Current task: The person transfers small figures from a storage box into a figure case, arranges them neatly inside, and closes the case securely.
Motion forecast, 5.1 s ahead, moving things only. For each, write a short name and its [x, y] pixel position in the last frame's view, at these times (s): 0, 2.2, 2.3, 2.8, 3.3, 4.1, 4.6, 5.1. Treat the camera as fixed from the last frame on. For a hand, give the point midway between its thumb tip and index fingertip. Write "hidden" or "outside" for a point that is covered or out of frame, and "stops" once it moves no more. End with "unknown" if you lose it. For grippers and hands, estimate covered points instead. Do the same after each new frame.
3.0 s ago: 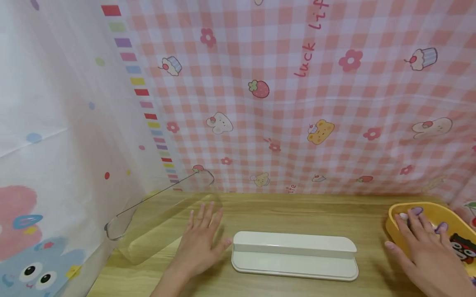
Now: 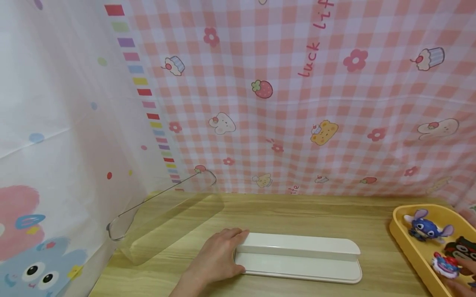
blue and white figure with red cherry top: hidden hidden hidden hidden [437, 237] [404, 224] [373, 220] [347, 221]

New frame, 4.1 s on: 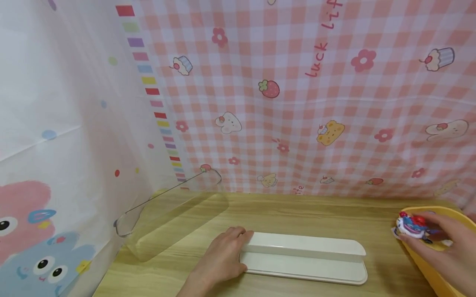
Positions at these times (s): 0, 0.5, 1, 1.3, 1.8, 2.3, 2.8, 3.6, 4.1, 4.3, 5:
blue and white figure with red cherry top: [411, 225] [380, 221] [353, 221] [339, 221] [321, 223] [301, 228] [285, 234] [267, 244] [262, 247] [261, 248] [257, 251]
right hand: [395, 222] [369, 221] [345, 221] [331, 221] [311, 221] [294, 227] [277, 232] [260, 242] [257, 244] [256, 245] [252, 249]

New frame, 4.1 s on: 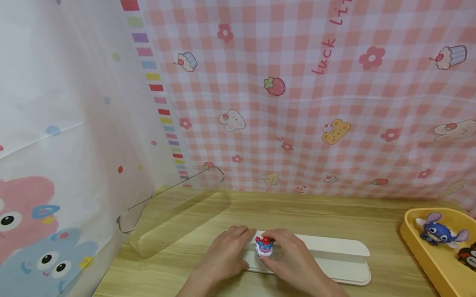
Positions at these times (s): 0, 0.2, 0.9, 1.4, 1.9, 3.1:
right hand: [259, 243] [258, 244] [255, 247] [254, 247] [253, 246] [303, 231]

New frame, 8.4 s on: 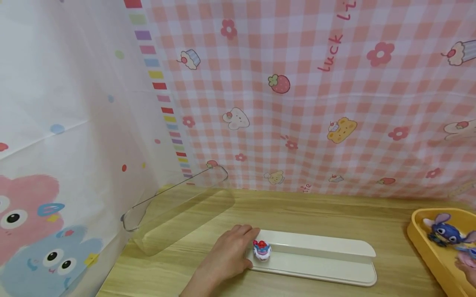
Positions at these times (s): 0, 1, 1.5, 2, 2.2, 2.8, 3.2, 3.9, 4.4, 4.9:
small blue and pink Stitch figure: hidden [412, 237] [386, 233] [367, 235] [361, 234] [343, 236] [329, 238] [309, 243] [299, 246] [292, 249]

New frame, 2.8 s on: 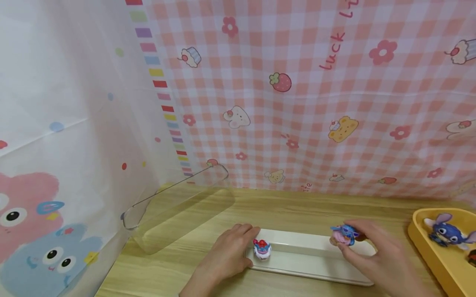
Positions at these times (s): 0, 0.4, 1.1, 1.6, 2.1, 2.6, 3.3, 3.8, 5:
small blue and pink Stitch figure: [344, 236] [330, 237] [310, 242] [299, 245] [293, 249] [289, 252] stops
right hand: [336, 231] [319, 232] [301, 237] [293, 239] [286, 243] [282, 248] [280, 248] [280, 248] [297, 240]

